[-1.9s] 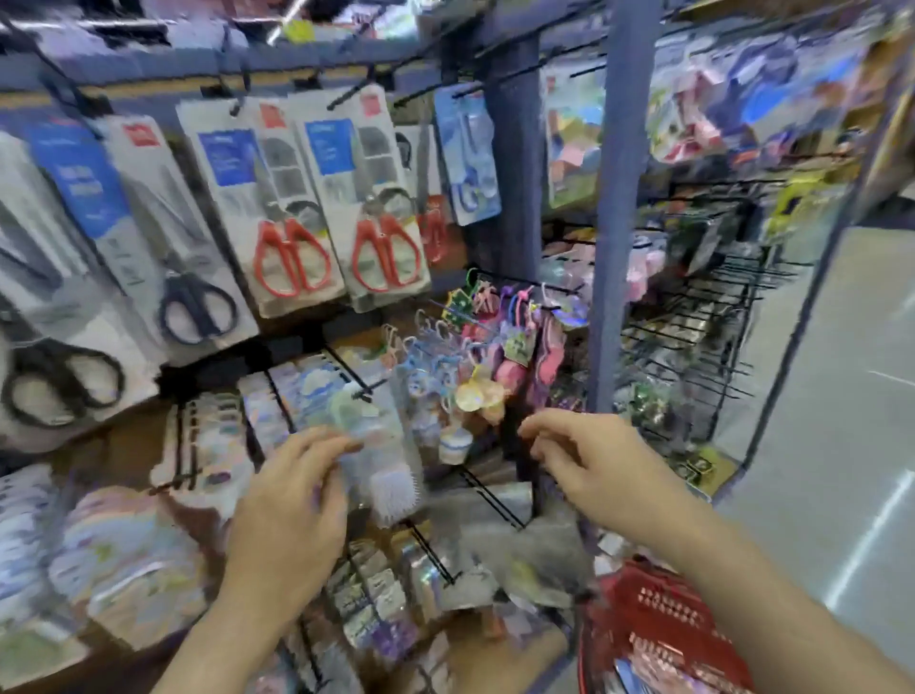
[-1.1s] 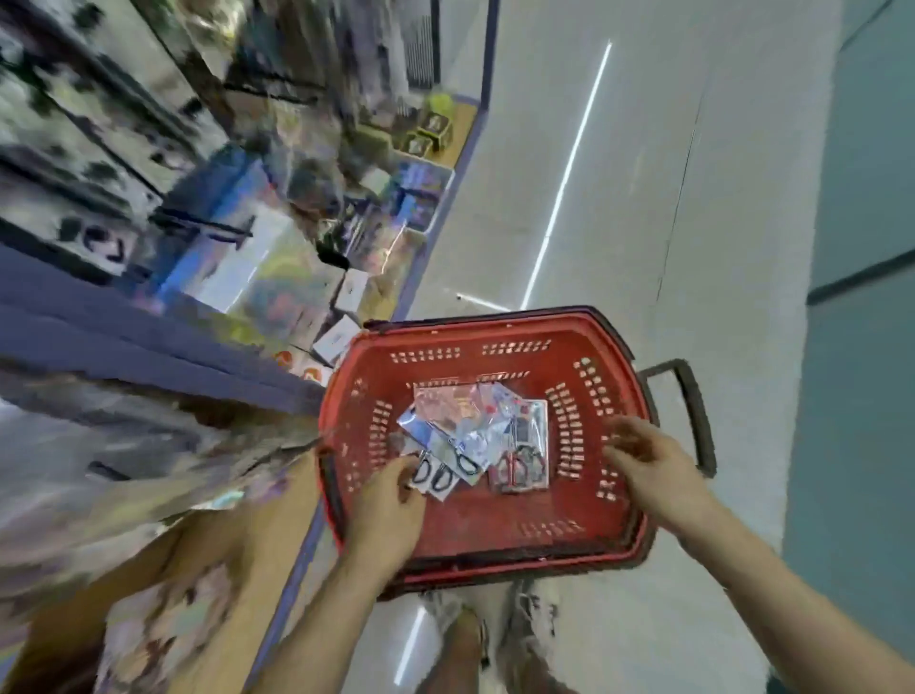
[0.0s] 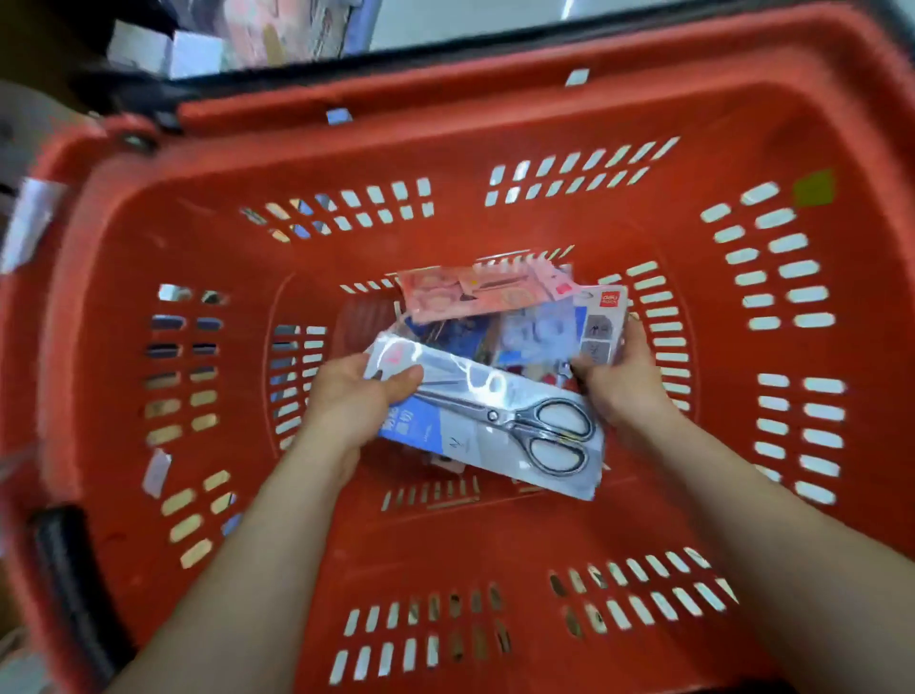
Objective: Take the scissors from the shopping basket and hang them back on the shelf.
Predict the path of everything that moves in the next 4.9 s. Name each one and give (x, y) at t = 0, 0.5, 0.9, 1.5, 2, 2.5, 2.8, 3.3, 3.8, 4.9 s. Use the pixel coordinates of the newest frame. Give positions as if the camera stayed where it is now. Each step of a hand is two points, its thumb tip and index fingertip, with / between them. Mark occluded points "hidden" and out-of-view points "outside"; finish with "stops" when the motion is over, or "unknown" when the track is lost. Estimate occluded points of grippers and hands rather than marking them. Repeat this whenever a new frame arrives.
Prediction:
pink children's scissors pack: (479, 291) (493, 295) (512, 285) (574, 361) hidden hidden hidden hidden hidden hidden
light blue children's scissors pack: (515, 333) (562, 271) (519, 314) (766, 450) hidden hidden hidden hidden hidden hidden
black-handled scissors pack: (483, 415) (582, 461) (579, 403) (798, 620) hidden hidden hidden hidden hidden hidden
red-handled scissors pack: (600, 336) (641, 561) (593, 492) outside hidden hidden hidden hidden hidden hidden
left hand: (418, 379)/(414, 371) (486, 324)/(445, 318) (454, 311)/(454, 281) outside/(593, 518) unknown
right hand: (565, 359)/(591, 308) (580, 435)/(581, 434) (587, 385)/(585, 382) (791, 327)/(708, 369) unknown

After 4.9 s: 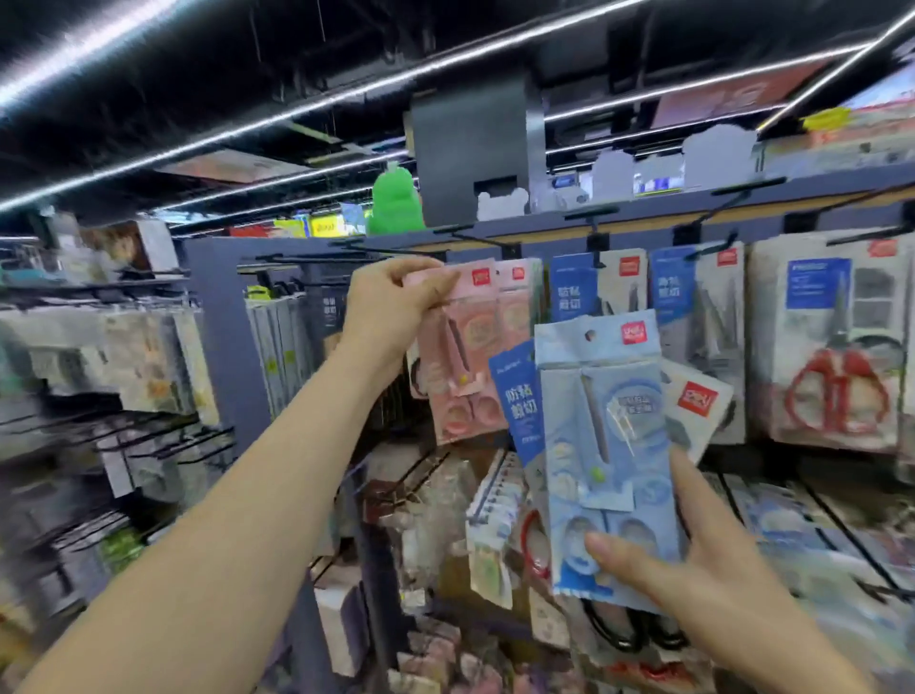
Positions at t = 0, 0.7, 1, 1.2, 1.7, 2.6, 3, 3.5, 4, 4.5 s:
pink children's scissors pack: (462, 351) (468, 337) (474, 342) (484, 332) (510, 281) (510, 281) (510, 281) (510, 281) hidden hidden
light blue children's scissors pack: (606, 455) (516, 415) (521, 409) (524, 404) (513, 412) (477, 347) (464, 350) (472, 318) (485, 328) (483, 320)
black-handled scissors pack: (532, 444) (482, 407) (485, 401) (486, 400) (465, 419) (509, 447) (544, 438) (564, 419) (555, 416) (555, 400)
red-handled scissors pack: (691, 415) (617, 394) (611, 387) (608, 388) (581, 389) (569, 382) (610, 384) (646, 374) (636, 372) (632, 366)
left hand: (455, 276)/(449, 273) (471, 264)/(474, 259) (463, 282)/(474, 266) (476, 280)/(464, 269) (506, 315)/(498, 312) (460, 256)/(462, 256) (459, 260)/(461, 262) (461, 251)/(458, 239) (464, 295)/(483, 266) (523, 351)/(510, 352)
right hand: (581, 539)/(598, 429) (517, 487)/(550, 396) (519, 484)/(547, 397) (521, 477)/(549, 397) (503, 480)/(521, 401) (489, 469)/(509, 403) (525, 474)/(544, 411) (547, 459)/(578, 395) (531, 450)/(567, 390) (540, 430)/(569, 382)

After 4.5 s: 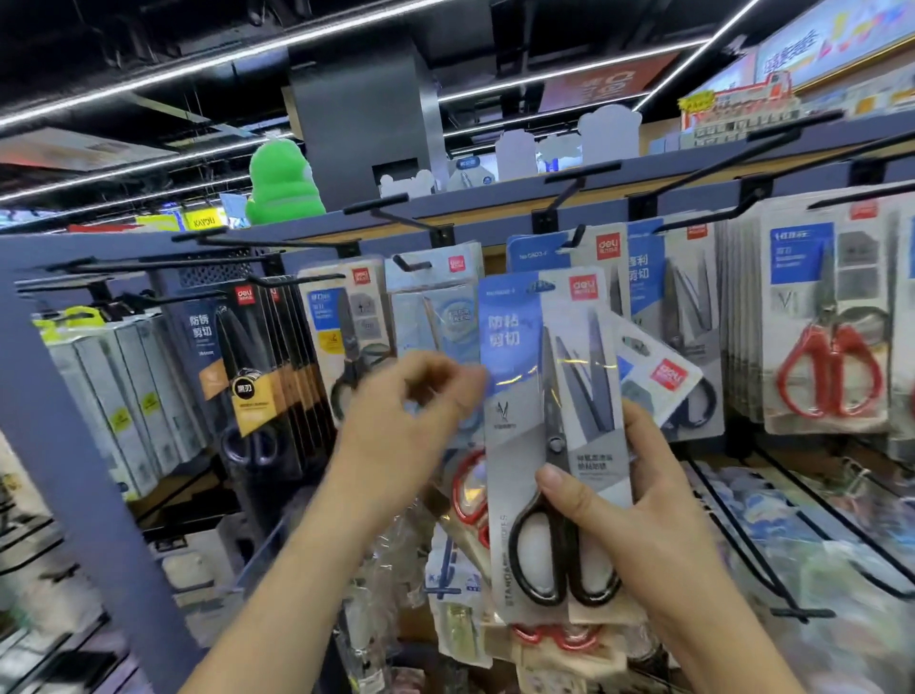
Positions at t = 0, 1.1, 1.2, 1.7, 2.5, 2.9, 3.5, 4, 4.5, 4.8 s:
black-handled scissors pack: (555, 444) (417, 566) (428, 558) (590, 419) (597, 378) (610, 375) (862, 325) stops
red-handled scissors pack: (650, 384) (552, 613) (560, 613) (639, 651) (757, 551) (788, 538) (677, 520) (812, 450) outside (836, 329)
red-handled scissors pack: (565, 651) outside outside outside outside outside outside outside outside outside
left hand: (494, 375)/(472, 374) (367, 410)/(367, 370) (373, 359)/(384, 342) (554, 206)/(558, 225) (563, 336)/(533, 265) (558, 348)/(535, 278) (563, 363)/(549, 353) (652, 320)/(662, 289) (900, 298)/(847, 285) (735, 198)/(760, 187)
right hand: (537, 488)/(562, 411) (494, 651)/(506, 568) (504, 662)/(513, 561) (610, 573)/(591, 541) (744, 510)/(737, 506) (776, 497)/(857, 398) (769, 526)/(784, 402) outside outside outside

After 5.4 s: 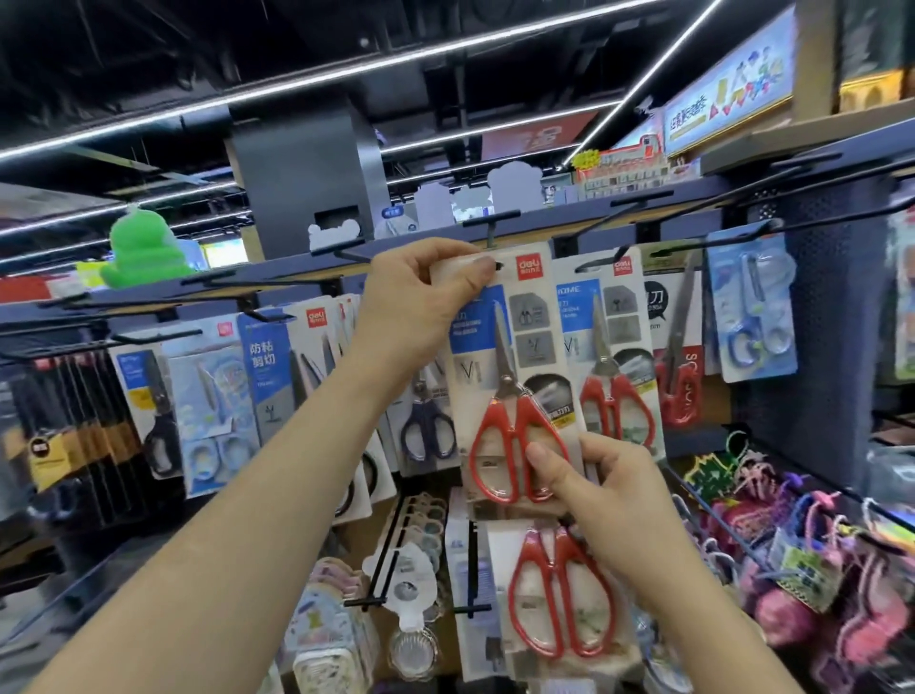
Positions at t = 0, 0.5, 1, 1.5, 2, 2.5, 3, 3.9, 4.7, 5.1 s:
red-handled scissors pack: (510, 379) (517, 382) (514, 364) (511, 322) (511, 322) hidden hidden hidden hidden hidden
red-handled scissors pack: (555, 565) (573, 567) (642, 475) (642, 465) (623, 383) (539, 371) (530, 366) (494, 362) hidden hidden
left hand: (489, 261)/(486, 256) (495, 257)/(505, 260) (497, 341)/(491, 276) (608, 351)/(605, 325) (598, 263)/(600, 261) (499, 249)/(492, 240) (491, 237)/(508, 252) (481, 336)/(460, 323) outside outside
right hand: (527, 446)/(537, 489) (543, 431)/(521, 460) (634, 435)/(635, 389) (640, 431)/(637, 390) (651, 450)/(639, 463) (564, 420)/(556, 431) (560, 420)/(587, 358) (537, 424)/(535, 379) outside outside

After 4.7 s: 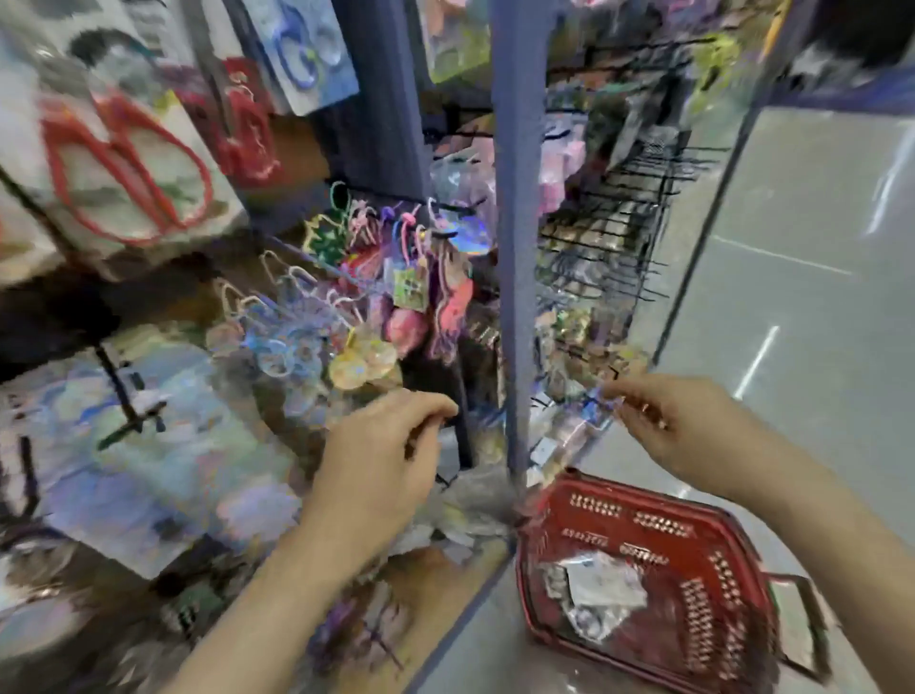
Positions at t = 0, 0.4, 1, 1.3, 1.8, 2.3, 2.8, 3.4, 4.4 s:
red-handled scissors pack: hidden hidden (593, 558) (593, 558) (600, 567) (607, 575) (613, 579) (627, 551) (653, 452)
red-handled scissors pack: hidden hidden hidden hidden hidden (613, 606) (613, 606) (632, 607) (655, 410)
red-handled scissors pack: (606, 582) (606, 582) (616, 591) (627, 592) (623, 596) (652, 607) (659, 610) (681, 565) (674, 395)
black-handled scissors pack: (593, 618) (593, 618) (593, 618) (610, 602) (595, 601) (635, 641) (648, 651) (675, 608) (731, 546)
left hand: (435, 420)/(451, 409) (581, 541)/(597, 530) (589, 598)/(582, 569) (597, 610)/(610, 594) (601, 589)/(582, 566) (608, 607)/(586, 572) (619, 596)/(597, 583) (628, 563)/(625, 566) (606, 439)/(580, 420)
right hand: (620, 413)/(595, 400) (724, 553)/(714, 533) (620, 612)/(625, 612) (639, 580)/(613, 593) (607, 587)/(617, 592) (638, 608)/(642, 602) (645, 611)/(653, 602) (673, 560)/(676, 541) (649, 448)/(647, 448)

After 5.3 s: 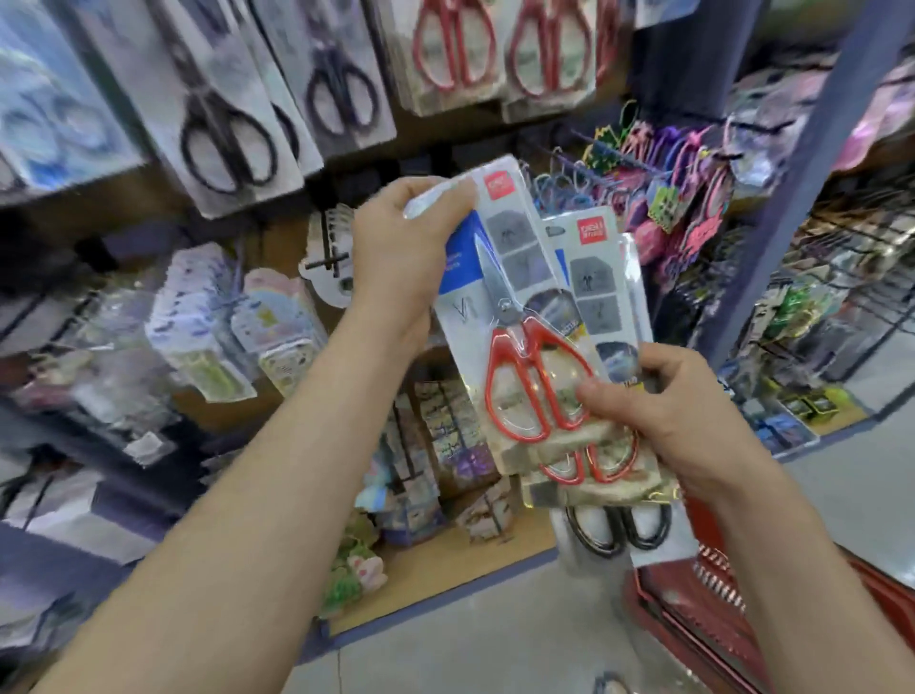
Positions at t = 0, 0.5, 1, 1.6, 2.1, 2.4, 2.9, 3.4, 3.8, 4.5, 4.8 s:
red-handled scissors pack: (508, 318) outside outside outside outside hidden hidden hidden hidden hidden hidden
red-handled scissors pack: (593, 351) (583, 53) outside (631, 5) outside outside outside outside outside hidden hidden
red-handled scissors pack: (636, 315) (643, 22) outside outside outside outside outside (628, 12) outside outside outside
black-handled scissors pack: (618, 522) (580, 265) (542, 197) (607, 206) (614, 211) (590, 161) (561, 172) (616, 165) (578, 140) (522, 83) (524, 102)
left hand: (474, 193)/(462, 200) outside outside outside outside outside outside outside outside outside outside
right hand: (561, 405)/(572, 385) (551, 107)/(549, 149) (519, 3)/(515, 76) outside/(622, 103) (603, 19)/(594, 106) outside/(550, 2) outside/(541, 50) (614, 8)/outside outside outside (491, 57)/outside

